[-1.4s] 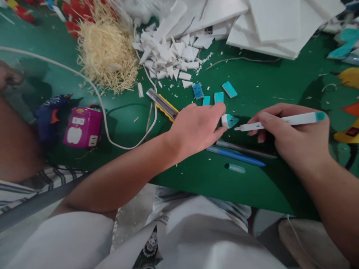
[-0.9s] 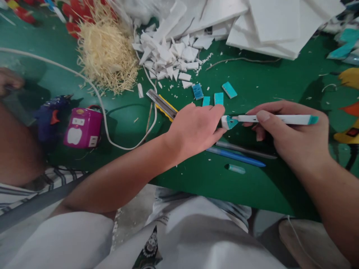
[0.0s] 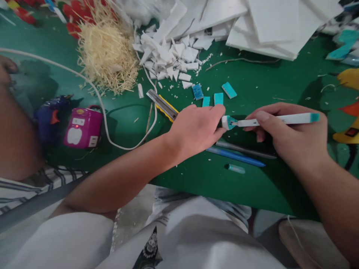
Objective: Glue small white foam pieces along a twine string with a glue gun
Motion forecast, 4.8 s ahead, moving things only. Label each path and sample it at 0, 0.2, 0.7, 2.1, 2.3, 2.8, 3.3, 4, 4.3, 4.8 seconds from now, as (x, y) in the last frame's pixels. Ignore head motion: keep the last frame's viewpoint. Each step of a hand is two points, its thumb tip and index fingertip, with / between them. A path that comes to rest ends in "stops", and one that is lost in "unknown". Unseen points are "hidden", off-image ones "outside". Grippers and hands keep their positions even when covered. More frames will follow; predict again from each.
white marker with teal end: (277, 120) (282, 117) (285, 116) (278, 119) (279, 119) (279, 120) (278, 122) (279, 118) (282, 117) (282, 118)
left hand: (218, 127)/(214, 122) (213, 124)/(218, 119) (232, 127)/(222, 115) (212, 124)/(213, 119) (212, 122)/(212, 120) (213, 123)/(213, 120) (213, 122)/(213, 120) (209, 122)/(213, 120) (210, 122)/(212, 120) (220, 126)/(218, 115)
right hand: (251, 114)/(248, 121) (258, 110)/(252, 115) (259, 108)/(255, 112) (253, 111)/(251, 117) (253, 110)/(250, 116) (252, 112)/(249, 122) (249, 113)/(249, 124) (251, 110)/(249, 119) (258, 109)/(253, 114) (258, 110)/(254, 115)

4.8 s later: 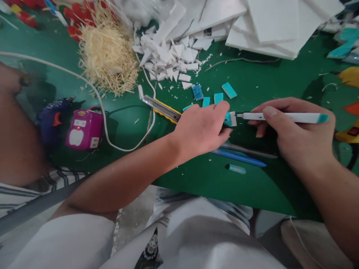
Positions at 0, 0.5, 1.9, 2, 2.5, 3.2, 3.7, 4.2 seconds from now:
white marker with teal end: (283, 117) (280, 118) (278, 119) (280, 122) (275, 117) (280, 119) (279, 119) (277, 115)
right hand: (258, 110)/(254, 115) (257, 110)/(252, 117) (254, 113)/(251, 120) (252, 115)/(251, 123) (254, 110)/(248, 115) (254, 111)/(250, 120) (255, 113)/(250, 121) (255, 108)/(252, 114)

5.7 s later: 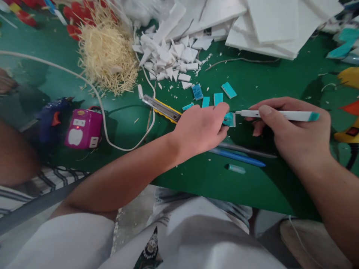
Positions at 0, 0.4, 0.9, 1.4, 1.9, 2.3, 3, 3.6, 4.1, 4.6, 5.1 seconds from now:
right hand: (257, 108)/(251, 114) (255, 110)/(251, 120) (256, 110)/(252, 121) (257, 107)/(251, 115) (259, 109)/(253, 117) (260, 114)/(253, 121) (255, 109)/(251, 116) (251, 107)/(248, 116) (256, 108)/(251, 116) (257, 108)/(251, 119) (253, 112)/(250, 124)

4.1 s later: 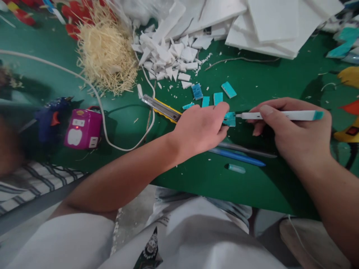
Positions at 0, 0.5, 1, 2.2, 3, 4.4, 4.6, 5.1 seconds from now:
white marker with teal end: (280, 116) (282, 116) (280, 120) (280, 117) (275, 119) (272, 121) (267, 121) (266, 121)
right hand: (256, 108)/(251, 116) (258, 107)/(251, 118) (254, 111)/(250, 123) (258, 110)/(253, 119) (251, 111)/(248, 118) (245, 113)/(244, 119) (243, 114)/(241, 119) (242, 115)/(241, 119)

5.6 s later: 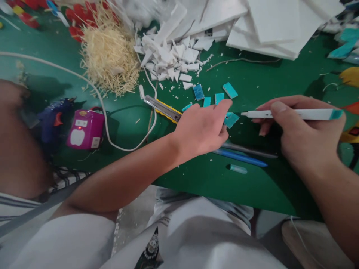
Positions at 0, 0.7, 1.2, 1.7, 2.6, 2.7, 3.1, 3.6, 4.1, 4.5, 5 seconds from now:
white marker with teal end: (291, 114) (289, 115) (282, 119) (283, 119) (282, 117) (283, 118) (282, 117) (283, 120) (277, 118) (281, 120) (276, 117)
left hand: (216, 123)/(224, 106) (220, 126)/(219, 116) stops
right hand: (266, 106)/(257, 113) (263, 109)/(256, 115) (257, 113)/(251, 122) (257, 111)/(251, 121) (259, 109)/(252, 119) (259, 109)/(253, 120) (260, 108)/(254, 118) (254, 108)/(251, 123) (254, 110)/(249, 118) (252, 111)/(249, 123) (253, 107)/(250, 116)

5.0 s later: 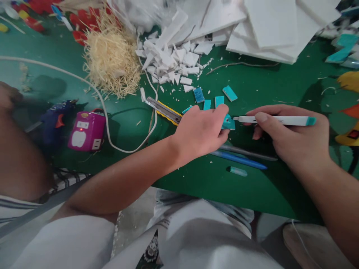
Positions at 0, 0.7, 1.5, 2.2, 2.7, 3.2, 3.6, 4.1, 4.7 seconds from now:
right hand: (253, 110)/(249, 119) (250, 112)/(247, 123) (250, 113)/(247, 120) (250, 112)/(247, 120) (250, 114)/(246, 122) (249, 115)/(245, 117) (250, 114)/(247, 119) (253, 116)/(249, 122) (256, 117)/(250, 126)

